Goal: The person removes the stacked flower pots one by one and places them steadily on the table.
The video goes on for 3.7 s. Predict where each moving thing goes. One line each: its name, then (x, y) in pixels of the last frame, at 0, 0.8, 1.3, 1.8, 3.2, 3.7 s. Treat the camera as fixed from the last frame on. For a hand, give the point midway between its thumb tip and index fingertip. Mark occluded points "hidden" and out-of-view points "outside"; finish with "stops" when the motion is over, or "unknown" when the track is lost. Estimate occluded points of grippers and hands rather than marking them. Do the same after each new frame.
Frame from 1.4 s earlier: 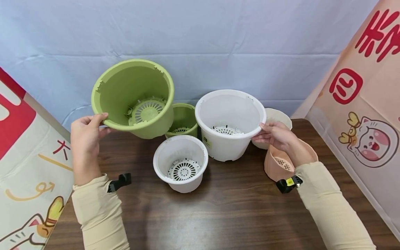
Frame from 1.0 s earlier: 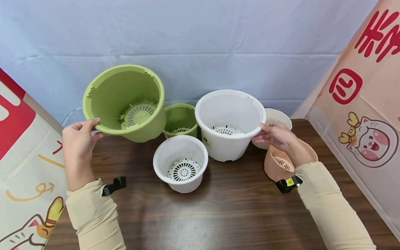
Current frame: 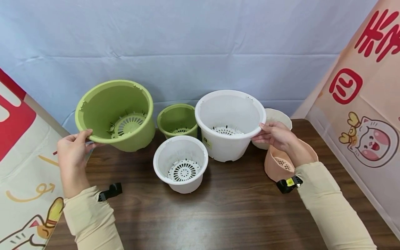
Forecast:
large green plastic flower pot: (117, 116) (125, 129) (129, 131) stops
left hand: (97, 131) (111, 140) (116, 140) stops

